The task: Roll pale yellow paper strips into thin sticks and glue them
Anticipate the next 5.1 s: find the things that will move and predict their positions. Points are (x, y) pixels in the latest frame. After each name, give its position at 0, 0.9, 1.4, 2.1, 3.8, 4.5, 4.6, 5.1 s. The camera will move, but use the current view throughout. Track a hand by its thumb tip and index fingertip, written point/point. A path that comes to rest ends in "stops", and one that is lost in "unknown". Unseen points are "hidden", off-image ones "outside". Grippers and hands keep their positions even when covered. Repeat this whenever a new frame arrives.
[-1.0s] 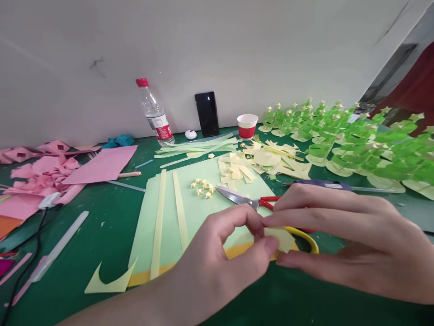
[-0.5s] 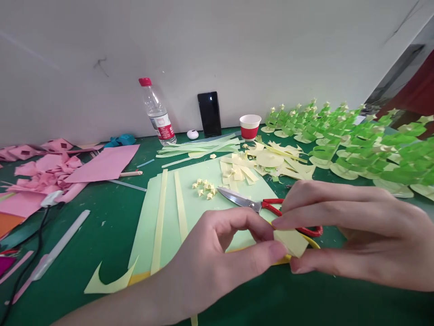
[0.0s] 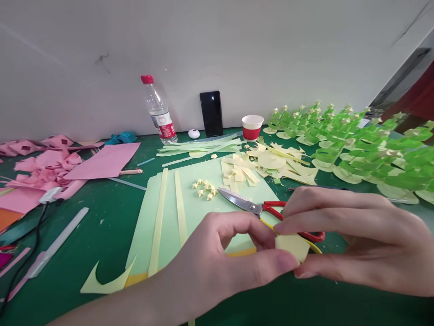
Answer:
folded pale yellow paper pentagon: (292, 247) (296, 257) (284, 249) (284, 260) (220, 190) (232, 201) stops
scissors with red and yellow handles: (260, 210) (260, 210) (260, 210) (260, 210) (290, 208) (285, 221) stops
left hand: (288, 250)/(279, 265) (297, 260)/(301, 286) (289, 251)/(265, 269) (292, 257)/(292, 304) (223, 192)/(234, 231) (237, 203)/(225, 249) stops
right hand: (291, 269)/(273, 240) (303, 268)/(279, 250) (285, 247)/(300, 277) (280, 255)/(295, 297) (295, 224)/(270, 189) (288, 240)/(274, 192) (290, 242)/(275, 193) (289, 242)/(277, 190)

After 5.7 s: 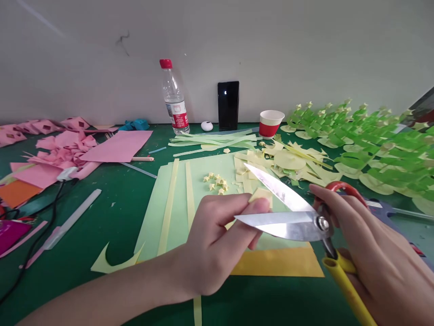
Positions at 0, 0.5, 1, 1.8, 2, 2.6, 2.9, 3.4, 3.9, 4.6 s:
folded pale yellow paper pentagon: (262, 196) (263, 197) (261, 198) (271, 205) (283, 221) (344, 304) (351, 316) (320, 263) (319, 249) (318, 253)
scissors with red and yellow handles: (323, 225) (322, 228) (322, 226) (297, 213) (283, 214) (294, 219) stops
left hand: (269, 201)/(254, 252) (270, 207)/(248, 253) (263, 214)/(269, 250) (277, 206)/(271, 258) (288, 221)/(282, 281) unknown
right hand: (326, 243)/(311, 182) (324, 247)/(308, 190) (332, 241)/(312, 187) (309, 220)/(296, 218) (295, 230)/(282, 213) (331, 306)/(314, 290) unknown

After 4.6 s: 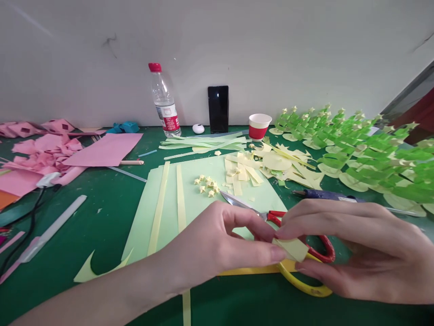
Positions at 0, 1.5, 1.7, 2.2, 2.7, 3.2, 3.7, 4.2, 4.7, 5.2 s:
folded pale yellow paper pentagon: (292, 249) (292, 235) (291, 235) (289, 234) (285, 235) (288, 225) (287, 233) (287, 233) stops
left hand: (291, 260)/(288, 260) (288, 238)/(293, 251) (295, 246)/(296, 249) (290, 240)/(290, 246) (289, 244)/(287, 239) (288, 232)/(307, 237) (298, 245)/(282, 244) (276, 215)/(265, 255) (281, 236)/(265, 262) (285, 225)/(296, 272)
right hand: (290, 260)/(277, 249) (294, 238)/(281, 233) (298, 240)/(284, 232) (298, 238)/(277, 235) (302, 237)/(278, 231) (311, 228)/(296, 218) (303, 242)/(281, 232) (299, 237)/(280, 226) (302, 244)/(276, 240) (296, 239)/(280, 235)

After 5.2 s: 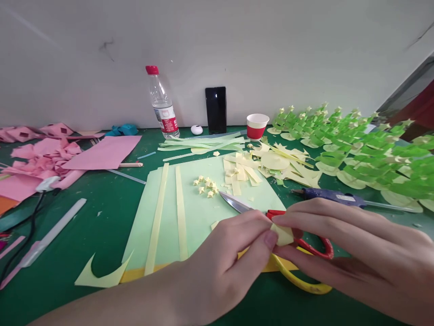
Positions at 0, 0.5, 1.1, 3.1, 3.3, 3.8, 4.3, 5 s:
folded pale yellow paper pentagon: (282, 235) (279, 238) (279, 245) (305, 298) (278, 253) (265, 266) (262, 265) (266, 264)
left hand: (280, 224)/(293, 269) (284, 229)/(311, 262) (267, 234)/(280, 285) (297, 311)/(282, 323) (281, 262)/(277, 310) (253, 283)/(252, 290) (252, 269)/(250, 274) (249, 269)/(247, 275)
right hand: (292, 238)/(276, 233) (282, 232)/(282, 239) (275, 232)/(296, 263) (292, 284)/(318, 295) (272, 261)/(285, 272) (265, 285)/(254, 266) (264, 278)/(241, 255) (262, 284)/(253, 263)

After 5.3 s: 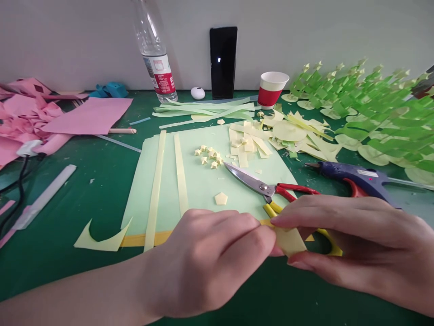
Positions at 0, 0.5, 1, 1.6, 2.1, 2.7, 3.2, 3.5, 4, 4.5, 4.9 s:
folded pale yellow paper pentagon: (290, 241) (290, 244) (284, 252) (295, 238) (291, 242) (289, 246) (288, 229) (288, 231) (291, 234) (291, 238) (289, 242)
left hand: (268, 244)/(266, 250) (268, 246)/(266, 258) (260, 249)/(253, 276) (282, 240)/(280, 230) (275, 232)/(284, 244) (279, 236)/(285, 264) (280, 237)/(272, 236) (274, 232)/(261, 235) (272, 236)/(259, 240) (261, 241)/(262, 245) (269, 247)/(262, 256)
right hand: (286, 264)/(276, 244) (296, 263)/(273, 241) (280, 274)/(260, 252) (300, 252)/(289, 237) (300, 250)/(286, 239) (295, 254)/(285, 242) (286, 234)/(290, 226) (282, 234)/(290, 231) (286, 235)/(298, 230) (293, 246)/(296, 233) (282, 262)/(288, 247)

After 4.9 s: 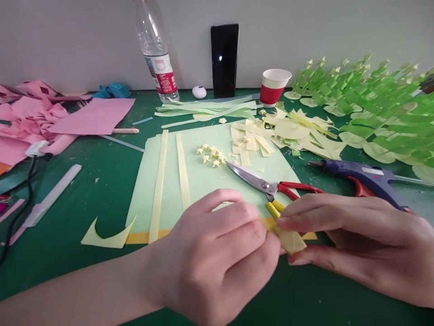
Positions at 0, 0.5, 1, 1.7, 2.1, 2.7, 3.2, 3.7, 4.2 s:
folded pale yellow paper pentagon: (290, 240) (294, 244) (297, 242) (293, 252) (292, 226) (288, 230) (281, 216) (282, 219) (289, 261)
left hand: (271, 244)/(264, 253) (273, 237)/(261, 252) (278, 238)/(268, 242) (267, 241)/(260, 268) (282, 223)/(279, 257) (278, 227)/(260, 238) (271, 216)/(252, 227) (261, 217)/(254, 229) (269, 243)/(252, 277)
right hand: (283, 259)/(289, 244) (295, 263)/(273, 239) (289, 268)/(293, 243) (284, 280)/(287, 251) (290, 233)/(285, 233) (284, 228)/(295, 242) (286, 229)/(279, 216) (297, 214)/(283, 224) (300, 262)/(275, 258)

